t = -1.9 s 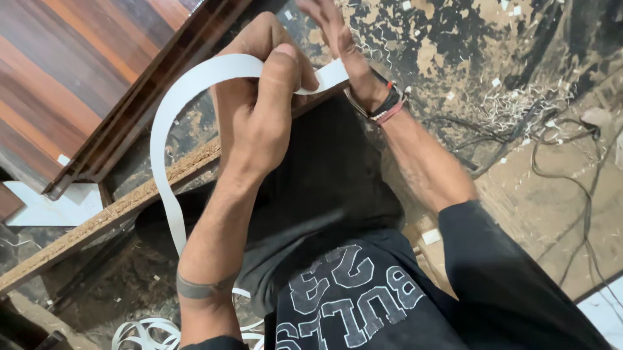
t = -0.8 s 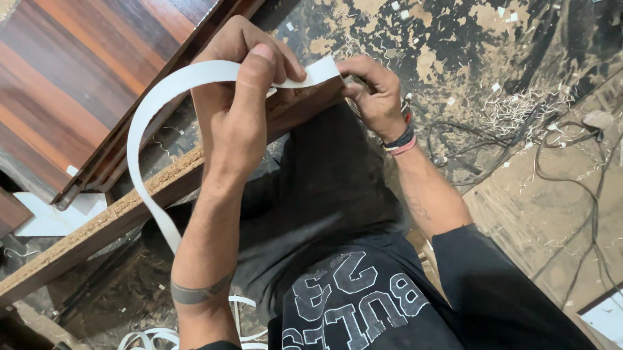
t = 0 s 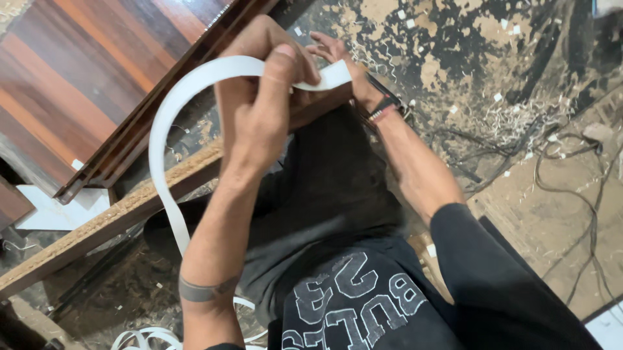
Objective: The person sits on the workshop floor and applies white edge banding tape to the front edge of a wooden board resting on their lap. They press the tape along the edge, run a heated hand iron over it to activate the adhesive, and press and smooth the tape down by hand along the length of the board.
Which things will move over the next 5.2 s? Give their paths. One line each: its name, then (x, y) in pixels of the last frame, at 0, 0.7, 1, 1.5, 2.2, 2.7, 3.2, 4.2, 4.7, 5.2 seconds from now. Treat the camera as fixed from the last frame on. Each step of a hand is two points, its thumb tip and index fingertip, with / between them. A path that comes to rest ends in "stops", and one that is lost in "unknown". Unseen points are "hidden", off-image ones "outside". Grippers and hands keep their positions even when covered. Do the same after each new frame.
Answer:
long wooden board: (175, 183) (182, 179) (188, 173) (193, 179) (172, 188) (184, 180) (166, 163) (151, 192) (162, 188) (192, 183)
white edge banding tape: (165, 115) (174, 123) (176, 123) (180, 130) (169, 159) (185, 166) (198, 159) (180, 180) (182, 182) (178, 171)
left hand: (291, 44)/(300, 77) (301, 52)/(312, 85) (303, 50)/(311, 83) (312, 55)/(324, 88) (275, 83)/(280, 92) (153, 194)/(125, 176) (146, 195)/(110, 208) (89, 258)/(97, 220) unknown
right hand: (339, 40)/(306, 30) (357, 18)/(309, 6) (347, 43)/(315, 35) (390, 62)/outside (350, 107)/(340, 34) (331, 79)/(338, 46) (339, 46)/(340, 18) (334, 47)/(327, 28) (321, 52)/(312, 37) (319, 52)/(313, 36)

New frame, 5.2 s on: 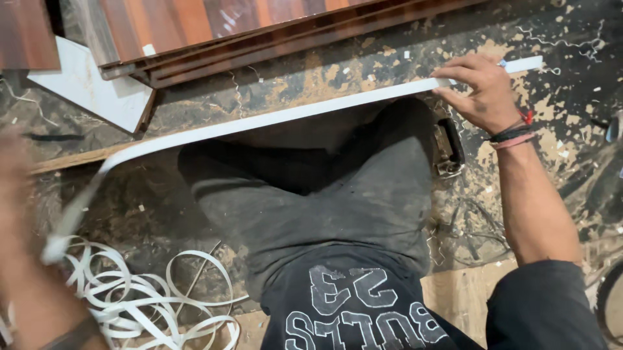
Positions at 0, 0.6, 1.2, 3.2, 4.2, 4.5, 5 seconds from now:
long wooden board: (253, 136) (290, 124) (305, 114) (280, 116) (277, 116) (273, 116) (315, 106)
white edge banding tape: (263, 120) (288, 113) (300, 105) (280, 106) (276, 106) (272, 105) (324, 94)
metal hand iron with black handle: (448, 146) (448, 146) (427, 140) (506, 72) (528, 73) (425, 76) (432, 75)
left hand: (82, 151)/(69, 141) (415, 93)/(419, 85) (409, 92)/(408, 86) (409, 90)/(410, 83) (401, 91)/(400, 77) (367, 95)/(364, 82) (314, 104)/(310, 90)
right hand: (435, 91)/(439, 76) (468, 82)/(483, 57) (438, 132)/(441, 131) (522, 45)/(539, 45) (550, 35)/(551, 48) (440, 46)/(450, 35) (447, 48)/(451, 34)

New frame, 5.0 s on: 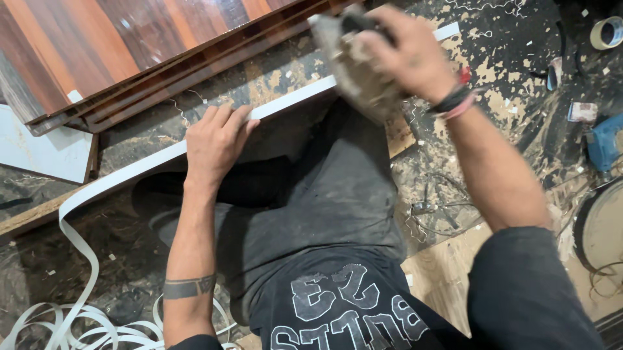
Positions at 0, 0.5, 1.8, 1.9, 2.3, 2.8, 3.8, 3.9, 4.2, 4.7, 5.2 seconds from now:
long wooden board: (258, 124) (267, 121) (189, 150) (195, 149) (205, 142) (180, 152) (209, 139) (207, 143) (189, 148) (160, 162) (179, 151)
white edge banding tape: (263, 111) (266, 109) (182, 138) (189, 136) (202, 131) (174, 142) (208, 129) (206, 132) (187, 138) (153, 151) (175, 141)
metal hand iron with black handle: (360, 68) (468, 34) (288, 88) (337, 65) (450, 28) (211, 119) (476, 32) (477, 30) (389, 55) (155, 142) (317, 66)
left hand: (256, 123)/(247, 110) (258, 122)/(248, 110) (170, 152)/(156, 143) (170, 152)/(155, 145) (166, 152)/(151, 149) (162, 157)/(149, 147) (149, 163)/(140, 154) (149, 163)/(140, 155) (151, 160)/(140, 154) stops
right hand: (367, 38)/(369, 23) outside/(491, 1) (292, 64)/(295, 44) (353, 38)/(356, 24) outside (213, 97)/(210, 73) outside/(505, 9) outside/(507, 7) (409, 15)/(408, 21) (150, 122)/(144, 98) (331, 38)/(331, 27)

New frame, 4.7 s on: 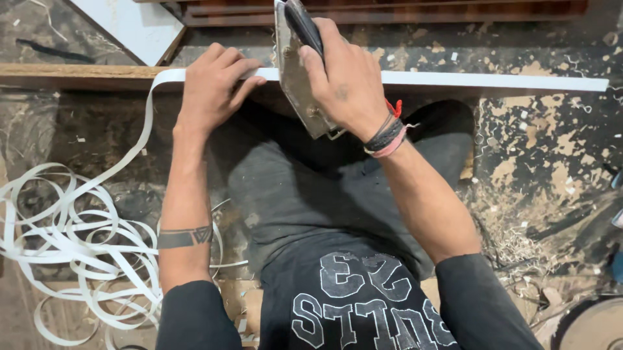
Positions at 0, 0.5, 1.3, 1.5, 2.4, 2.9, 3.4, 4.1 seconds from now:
long wooden board: (268, 87) (287, 85) (313, 87) (309, 88) (283, 96) (282, 94) (299, 94) (276, 94)
white edge banding tape: (268, 74) (288, 75) (319, 77) (315, 79) (284, 83) (283, 81) (303, 85) (275, 82)
metal hand iron with black handle: (304, 68) (467, 68) (486, 148) (463, 147) (485, 152) stops
left hand: (263, 80)/(256, 65) (259, 80)/(253, 66) (230, 81)/(227, 73) (229, 83)/(226, 73) (259, 91)/(254, 75) (260, 88)/(251, 74) (250, 89)/(242, 78) (252, 89)/(246, 73)
right hand: (307, 47)/(312, 21) (501, 48)/(504, 36) (504, 137)/(512, 138) (472, 142)/(479, 143) (327, 71)/(329, 32) (402, 49)/(401, 50) (594, 29)/(559, 47) (310, 90)/(301, 43)

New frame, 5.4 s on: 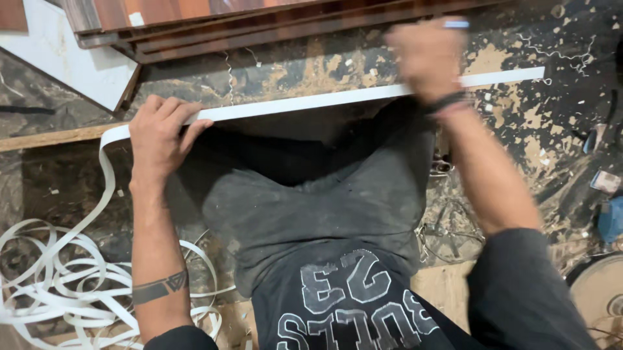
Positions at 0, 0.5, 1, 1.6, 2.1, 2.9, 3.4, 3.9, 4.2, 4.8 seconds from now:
long wooden board: (243, 121) (244, 115) (226, 114) (331, 106) (333, 108) (429, 86) (430, 88) (423, 88) (418, 90) (405, 92)
white edge banding tape: (243, 110) (245, 105) (223, 102) (266, 99) (268, 101) (411, 77) (418, 78) (416, 79) (411, 79) (403, 82)
metal hand iron with black handle: (440, 160) (440, 160) (440, 160) (440, 160) (440, 160) (440, 160) (464, 149) (603, 88) (567, 71) (492, 66)
left hand: (210, 122)/(199, 108) (207, 117)/(195, 106) (200, 119)/(189, 97) (170, 126)/(168, 111) (174, 129)/(170, 109) (394, 89)/(394, 82) (393, 87)/(392, 83) (391, 90)/(390, 85) (390, 92)/(391, 86) (384, 91)/(380, 89)
right hand: (401, 46)/(403, 53) (357, 81)/(354, 36) (256, 100)/(242, 89) (452, 85)/(460, 70) (411, 89)/(418, 80) (479, 91)/(493, 81) (474, 125)/(479, 121) outside (594, 30)/(584, 43) (496, 42)/(498, 23)

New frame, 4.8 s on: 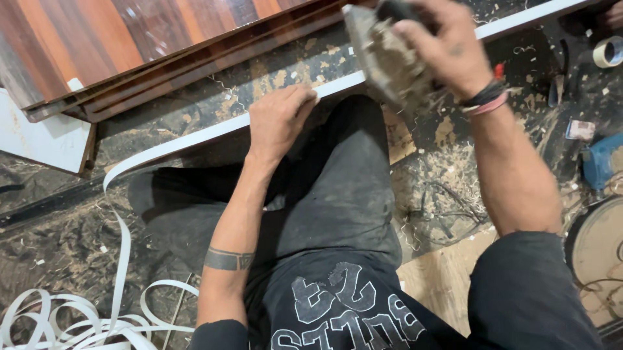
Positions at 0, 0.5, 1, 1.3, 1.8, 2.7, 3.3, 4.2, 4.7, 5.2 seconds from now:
long wooden board: (336, 96) (340, 91) (388, 76) (302, 107) (321, 100) (307, 101) (312, 98) (281, 114) (246, 132) (246, 132)
white edge banding tape: (331, 87) (330, 84) (281, 104) (289, 101) (304, 96) (201, 129) (291, 96) (175, 135) (131, 142) (127, 142)
metal hand iron with black handle: (389, 58) (504, 35) (303, 89) (331, 78) (289, 93) (210, 120) (491, 34) (178, 134) (125, 154) (106, 170)
left hand: (316, 100)/(311, 99) (315, 97)/(309, 94) (275, 115)/(268, 112) (263, 118)/(257, 114) (262, 117)/(256, 116) (196, 138)/(182, 128) (194, 139)/(182, 133) (164, 147)/(146, 136) (118, 149)/(118, 147) (117, 141)/(116, 143)
right hand: (404, 31)/(401, 13) outside/(535, 5) (305, 60)/(308, 31) (340, 57)/(342, 29) unknown

